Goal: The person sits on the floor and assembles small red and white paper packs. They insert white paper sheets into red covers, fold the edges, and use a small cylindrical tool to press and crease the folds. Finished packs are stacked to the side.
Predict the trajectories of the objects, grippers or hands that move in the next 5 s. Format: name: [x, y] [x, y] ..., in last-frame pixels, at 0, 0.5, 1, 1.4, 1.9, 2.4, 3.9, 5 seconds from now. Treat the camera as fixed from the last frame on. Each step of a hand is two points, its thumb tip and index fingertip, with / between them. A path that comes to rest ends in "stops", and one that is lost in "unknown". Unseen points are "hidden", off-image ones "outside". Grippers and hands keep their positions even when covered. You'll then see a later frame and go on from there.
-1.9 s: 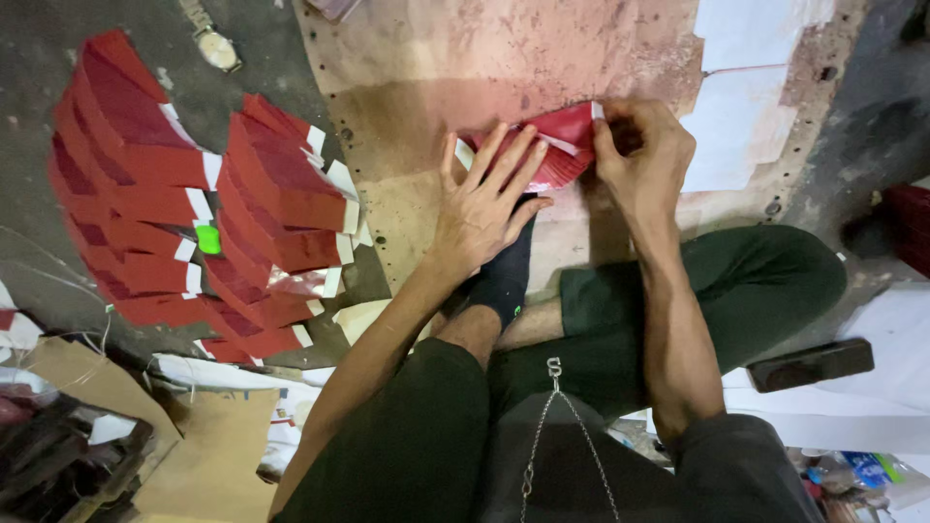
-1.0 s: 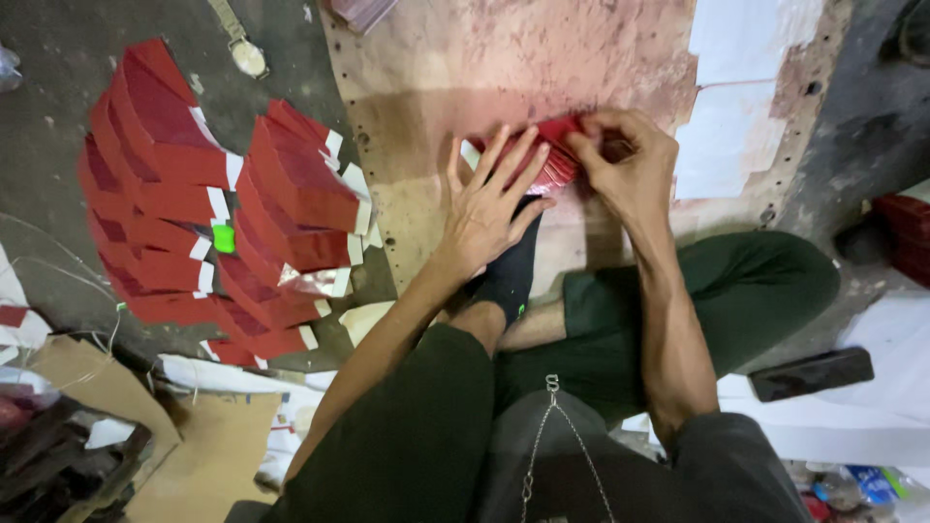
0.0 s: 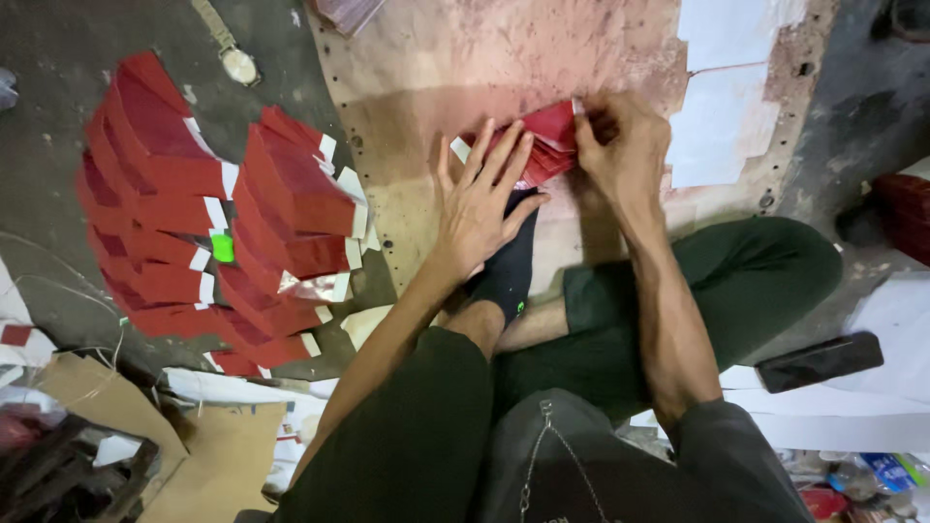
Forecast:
stack of red paper covers with white tabs: [532, 144] [544, 125] [588, 102] [586, 94] [605, 76] [593, 70] [503, 94] [500, 93]
left hand: [544, 191]/[529, 127] [539, 168]/[537, 109] [568, 152]/[577, 97] [575, 136]/[582, 75] [585, 117]/[590, 53] [576, 126]/[581, 57] [505, 165]/[484, 102] [507, 170]/[484, 106]
right hand: [579, 108]/[588, 93] [558, 124]/[587, 92] [591, 92]/[626, 57] [649, 60]/[647, 37] [653, 51]/[658, 20] [642, 50]/[647, 16] [515, 97]/[534, 65] [513, 103]/[536, 69]

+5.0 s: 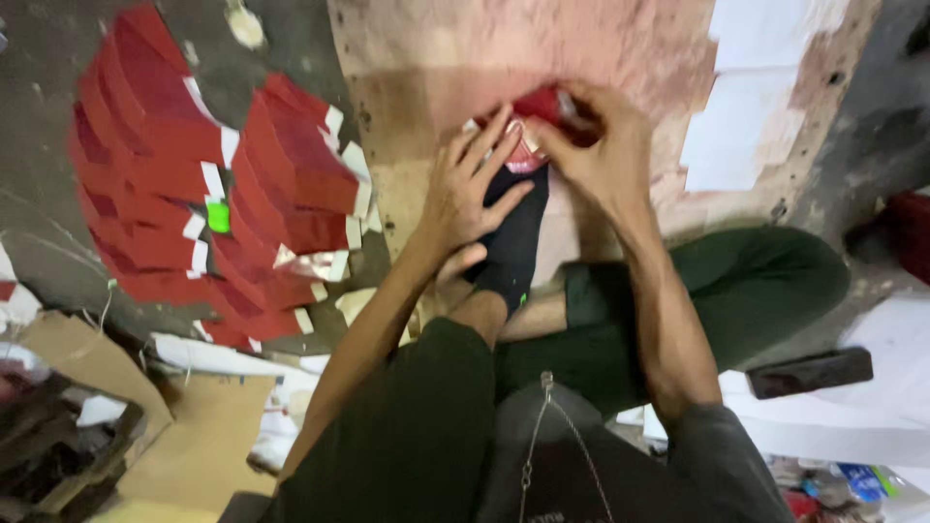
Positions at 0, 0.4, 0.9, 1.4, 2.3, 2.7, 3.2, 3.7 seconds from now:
stack of red paper covers with white tabs: [535, 128] [535, 150] stops
left hand: [533, 199]/[520, 138] [529, 201]/[512, 139] [527, 204]/[511, 142] [528, 200]/[511, 140] [525, 194]/[507, 136] [526, 190]/[504, 133] [522, 190]/[501, 137] [519, 192]/[501, 144]
right hand: [546, 137]/[570, 109] [555, 125]/[570, 104] [551, 134]/[560, 112] [542, 133]/[554, 110] [543, 126]/[559, 104] [528, 140]/[551, 107] [519, 148]/[542, 112] [528, 142]/[541, 115]

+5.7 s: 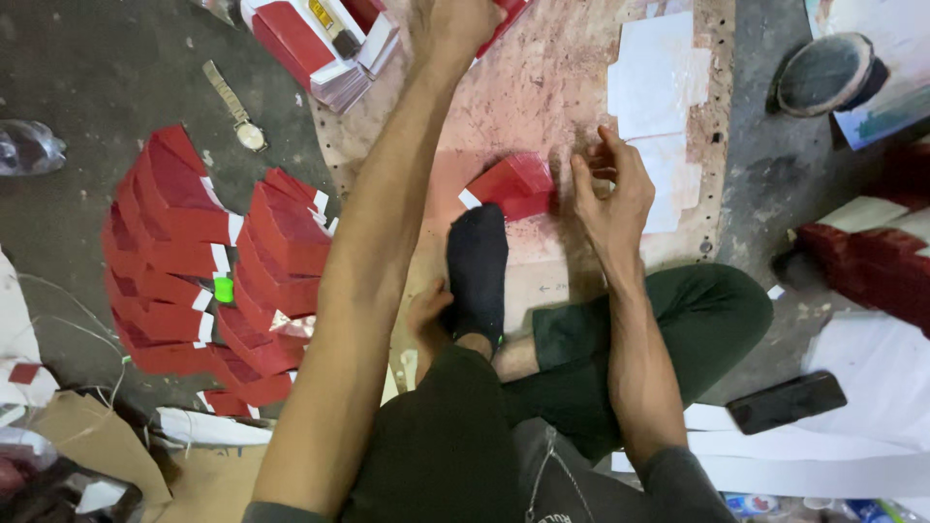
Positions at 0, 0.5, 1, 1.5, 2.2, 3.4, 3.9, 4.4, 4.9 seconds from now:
stack of red paper covers with white ends: [497, 15] [498, 193] [496, 225] [512, 216] [503, 215] [499, 223] [492, 215] stops
left hand: [495, 6]/outside [500, 213]/[499, 180] [477, 234]/[476, 208] [470, 227]/[491, 190] [462, 253]/[486, 215] [494, 268]/[485, 222] [492, 263]/[482, 216] stops
right hand: [577, 160]/[599, 130] [525, 205]/[527, 196] [500, 227]/[512, 229] [505, 222]/[520, 225] [545, 190]/[547, 178] [522, 207]/[539, 192] [515, 206]/[530, 193] [519, 199]/[530, 184] [509, 202]/[523, 179]

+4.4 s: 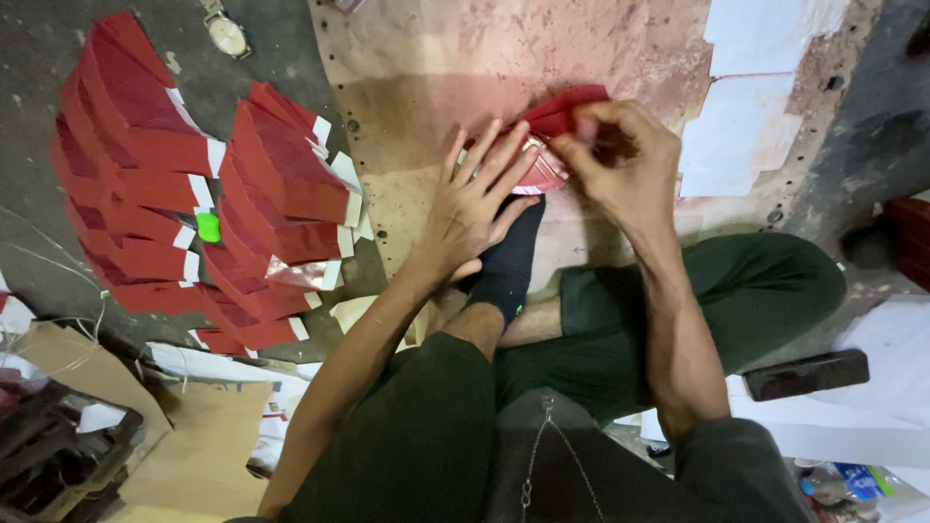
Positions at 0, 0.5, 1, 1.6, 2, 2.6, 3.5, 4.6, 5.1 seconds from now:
stack of red paper covers with white ends: [545, 144] [546, 143] [552, 148] [546, 132] [544, 122] [539, 131] stops
left hand: [535, 204]/[533, 149] [535, 200]/[534, 144] [537, 202]/[530, 142] [532, 193]/[528, 139] [529, 195]/[520, 138] [529, 191]/[518, 130] [526, 191]/[514, 132] [524, 196]/[508, 134] [519, 193]/[508, 137]
right hand: [582, 131]/[598, 113] [570, 134]/[592, 107] [571, 128]/[593, 104] [569, 129]/[587, 102] [553, 133]/[579, 105] [569, 121]/[581, 99] [557, 125]/[568, 102] [557, 129]/[567, 105] [549, 115]/[565, 97]

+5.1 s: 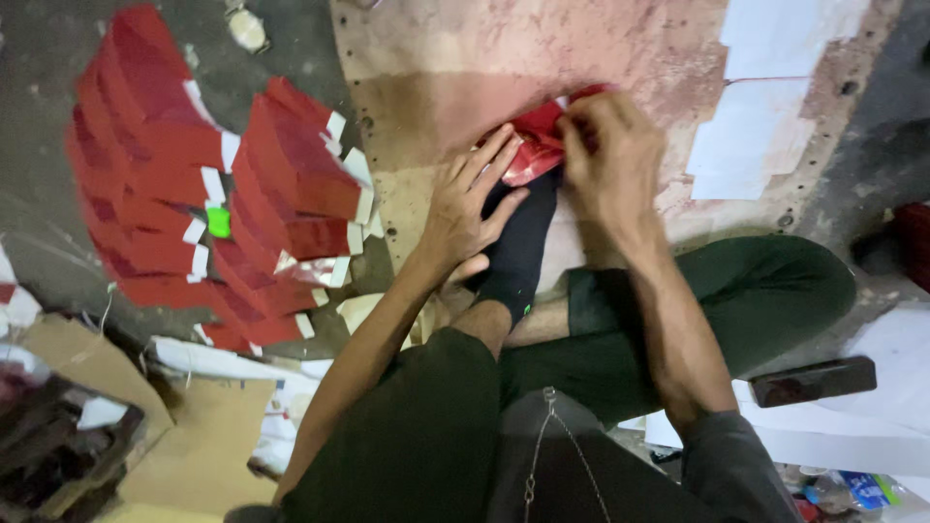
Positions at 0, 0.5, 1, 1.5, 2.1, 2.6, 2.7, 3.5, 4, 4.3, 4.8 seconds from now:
stack of red paper covers with white ends: [541, 139] [537, 144] [539, 140] [534, 141] [513, 153] [518, 151] [511, 132] [521, 127] stops
left hand: [521, 201]/[511, 146] [521, 204]/[507, 146] [521, 203]/[505, 144] [517, 202]/[504, 143] [510, 204]/[496, 143] [504, 194]/[489, 141] [501, 193]/[488, 143] [496, 185]/[489, 144] [496, 184]/[489, 145] [495, 185]/[489, 147] [492, 184]/[490, 155]
right hand: [551, 126]/[568, 108] [552, 136]/[562, 110] [545, 139]/[550, 116] [535, 135]/[545, 113] [522, 130]/[528, 103] [507, 147]/[524, 128] [508, 140]/[530, 113] [512, 139]/[525, 105] [511, 138]/[526, 106] [514, 131]/[524, 105] [493, 156]/[515, 101]

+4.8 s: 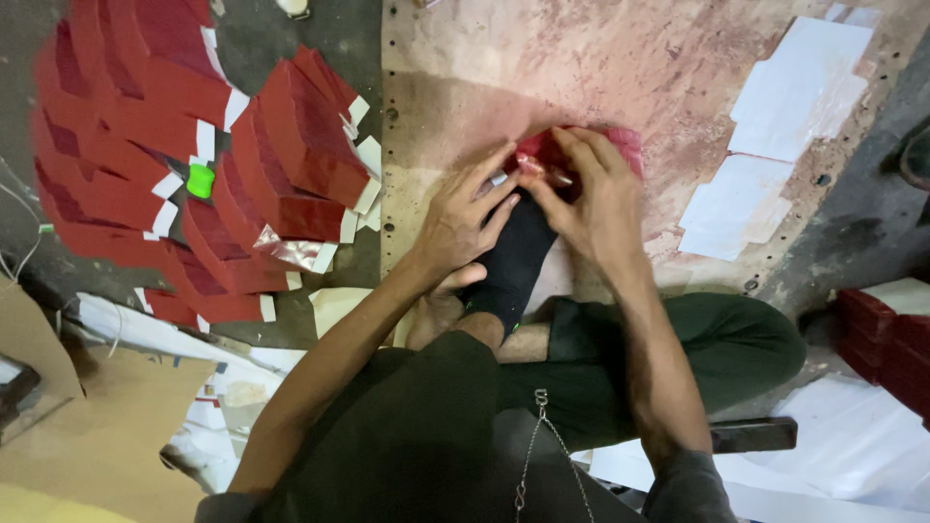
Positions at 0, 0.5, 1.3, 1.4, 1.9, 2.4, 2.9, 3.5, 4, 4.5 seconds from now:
stack of red paper covers with white ends: [555, 160] [551, 151] [571, 159] [574, 145] [583, 138] [583, 143] [579, 138] [584, 144] [592, 140] [614, 155]
left hand: [511, 201]/[517, 172] [504, 189]/[507, 141] [522, 180]/[537, 135] [530, 182]/[547, 137] [551, 202]/[558, 152] [553, 133]/[546, 116] [559, 125]/[543, 117] [556, 129]/[547, 118] [551, 157]/[557, 112] [581, 159]/[569, 96]
right hand: [525, 174]/[558, 128] [547, 157]/[564, 130] [546, 173]/[559, 143] [554, 179]/[562, 153] [575, 158]/[585, 130] [583, 147]/[600, 122] [572, 164]/[585, 142] [566, 180]/[577, 163] [570, 161]/[578, 132] [641, 155]/[658, 142]

